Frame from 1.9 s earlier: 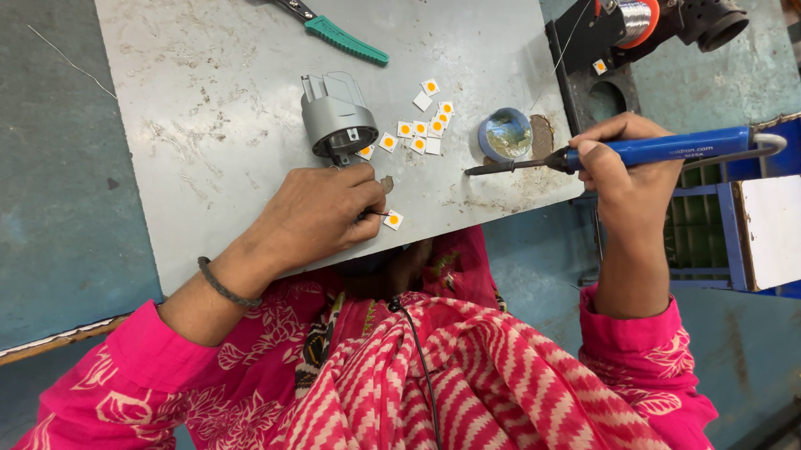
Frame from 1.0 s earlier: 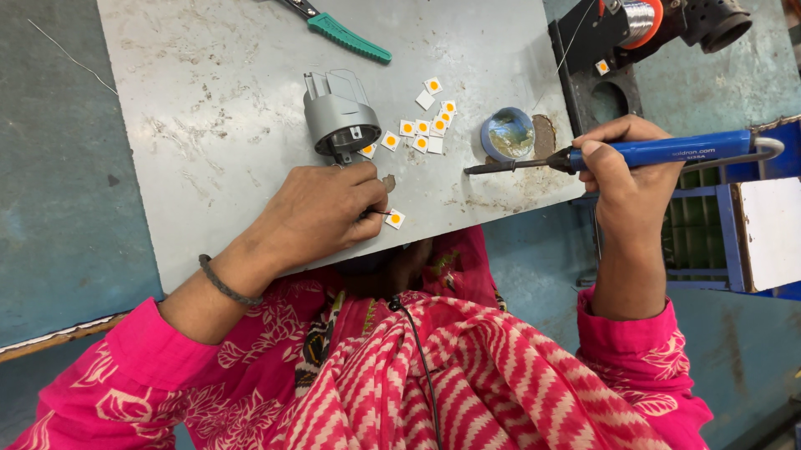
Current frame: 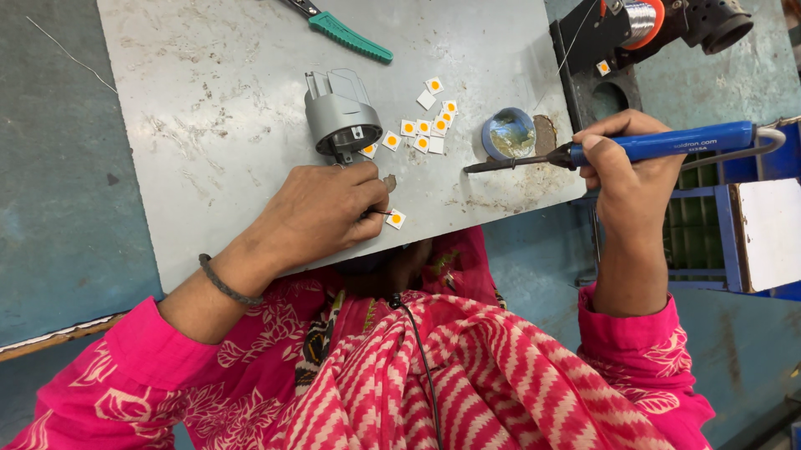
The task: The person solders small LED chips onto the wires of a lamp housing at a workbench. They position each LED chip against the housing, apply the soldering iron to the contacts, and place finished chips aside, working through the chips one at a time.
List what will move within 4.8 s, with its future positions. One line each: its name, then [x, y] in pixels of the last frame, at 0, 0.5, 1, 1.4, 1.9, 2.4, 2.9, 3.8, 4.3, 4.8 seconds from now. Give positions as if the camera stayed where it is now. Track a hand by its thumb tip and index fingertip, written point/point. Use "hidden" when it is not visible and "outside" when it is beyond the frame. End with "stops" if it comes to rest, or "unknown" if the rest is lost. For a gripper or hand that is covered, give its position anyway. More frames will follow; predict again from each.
blue soldering iron: [616, 150] [611, 157] [580, 181] [560, 186] [533, 198] [518, 233] [509, 232] [510, 223] [521, 223] [513, 222]
left hand: [378, 214]/[372, 206] [379, 215]/[372, 207] [376, 209]/[373, 198] [372, 194]/[368, 185] [357, 188]/[353, 181] [371, 205]/[370, 193] [377, 213]/[375, 202] stops
right hand: [594, 138]/[586, 140] [593, 144]/[584, 148] [598, 162]/[581, 169] [580, 176]/[563, 177] [565, 194]/[535, 180] [527, 224]/[513, 218] [516, 225]/[504, 217] [509, 211]/[500, 208] [524, 212]/[511, 211] [513, 210]/[503, 207]

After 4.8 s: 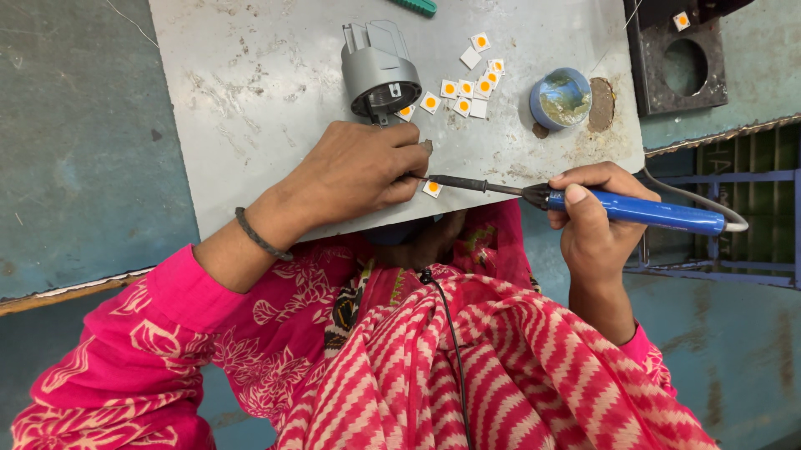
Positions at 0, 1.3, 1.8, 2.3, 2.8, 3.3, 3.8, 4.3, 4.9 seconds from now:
blue soldering iron: [573, 201] [598, 202] [583, 205] [577, 203] [576, 211] [589, 202] [577, 202] [577, 204] [610, 199]
right hand: [574, 187]/[561, 183] [605, 190]/[588, 189] [590, 191]/[574, 190] [580, 190]/[566, 190] [567, 196]/[559, 194] [587, 183]/[575, 184] [574, 185]/[563, 186] [569, 190]/[562, 189] [617, 182]/[600, 184]

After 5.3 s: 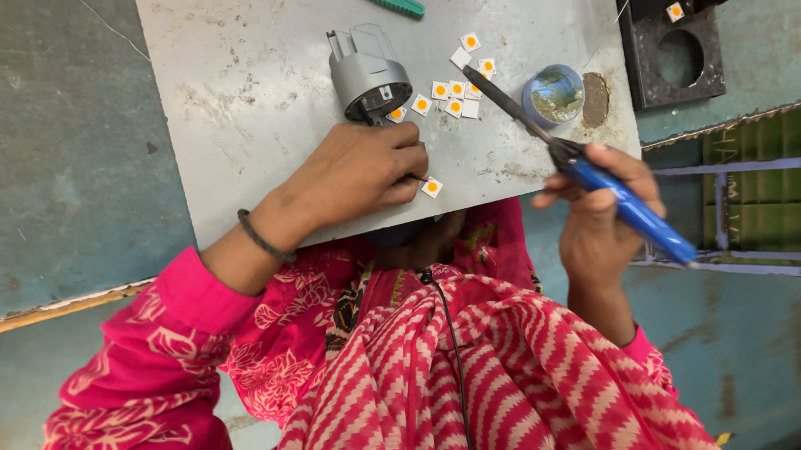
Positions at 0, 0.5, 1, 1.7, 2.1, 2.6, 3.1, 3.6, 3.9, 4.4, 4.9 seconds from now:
blue soldering iron: [581, 170] [494, 143] [473, 145] [477, 154] [469, 155] [466, 156] [463, 150] [452, 143] [443, 143] [451, 155] [455, 156]
white and yellow LED chip: [432, 188] [432, 188] [429, 196] [431, 204] [430, 202] [420, 192] [415, 188] [410, 186] stops
grey lamp housing with wires: [369, 77] [369, 77] [366, 82] [365, 97] [366, 92] [362, 84] [362, 81] [356, 82] [356, 84] [364, 88] [366, 105]
left hand: [413, 185]/[411, 171] [421, 186]/[419, 174] [409, 195]/[405, 183] [413, 194]/[411, 183] [411, 196]/[409, 183] [404, 183]/[404, 170] [406, 194]/[408, 182] [407, 196]/[401, 185] [403, 202]/[398, 195] [396, 203]/[390, 197] [404, 202]/[396, 200]
right hand: [600, 196]/[592, 157] [462, 191]/[483, 157] [441, 208]/[465, 170] [442, 216]/[467, 176] [443, 210]/[458, 177] [423, 199]/[450, 173] [424, 194]/[450, 164] [424, 194]/[443, 159] [418, 192]/[435, 157] [415, 195]/[438, 167] [416, 197]/[442, 171]

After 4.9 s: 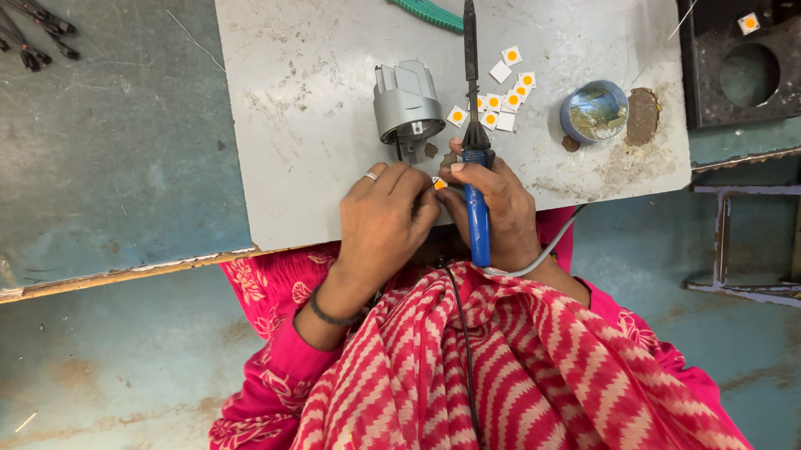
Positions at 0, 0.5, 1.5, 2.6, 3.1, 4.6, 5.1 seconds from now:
blue soldering iron: [476, 155] [474, 160] [480, 170] [480, 184] [474, 181] [475, 182] [579, 184]
white and yellow LED chip: [439, 184] [437, 187] [442, 196] [431, 204] [433, 201] [436, 201] [440, 201]
grey lamp housing with wires: [407, 105] [405, 108] [413, 116] [416, 117] [423, 115] stops
right hand: [441, 189]/[461, 167] [438, 192]/[460, 170] [442, 202]/[463, 181] [442, 210]/[466, 198] [440, 209]/[462, 193] [440, 209]/[462, 195] [574, 225]/[598, 176]

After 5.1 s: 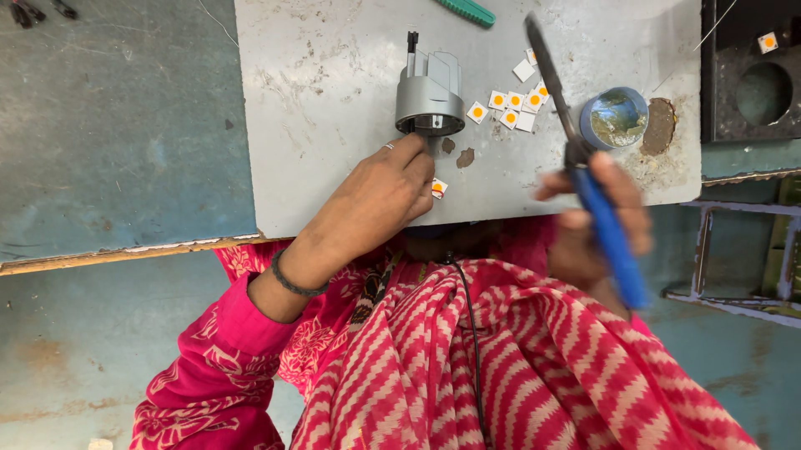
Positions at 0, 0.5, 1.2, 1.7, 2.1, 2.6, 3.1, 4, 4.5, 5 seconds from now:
blue soldering iron: [583, 175] [599, 206] [581, 201] [580, 203] [595, 198] [584, 203] [580, 205] [603, 192] [708, 216] [677, 209]
right hand: [576, 217]/[603, 167] [587, 188]/[582, 190] [558, 185]/[556, 183] [555, 189]/[554, 185] [574, 183]/[571, 183] [560, 188]/[557, 188] [557, 193]/[554, 189] [581, 178]/[577, 177] [723, 202]/[701, 200] [685, 193]/[674, 189]

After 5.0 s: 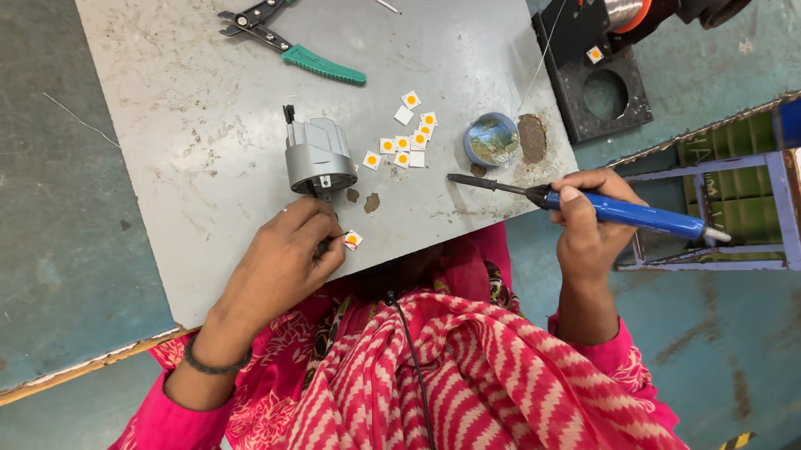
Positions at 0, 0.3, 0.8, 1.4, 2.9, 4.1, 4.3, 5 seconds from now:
blue soldering iron: [571, 202] [569, 203] [529, 185] [392, 183] [536, 209] [497, 191] stops
white and yellow LED chip: [352, 239] [352, 239] [361, 227] [364, 217] [363, 226] stops
grey lamp housing with wires: [319, 156] [320, 157] [318, 151] [323, 144] [334, 149] [339, 147] stops
left hand: [340, 241]/[334, 236] [340, 239]/[334, 235] [351, 228]/[342, 226] [355, 219]/[345, 216] [354, 232]/[347, 228] [358, 230]/[352, 228] [357, 230]/[352, 224] [352, 227]/[349, 219]
right hand: [571, 188]/[565, 186] [569, 187]/[562, 186] [536, 206]/[533, 177] [365, 228]/[380, 193] [543, 197]/[546, 183] [473, 185]/[476, 185] stops

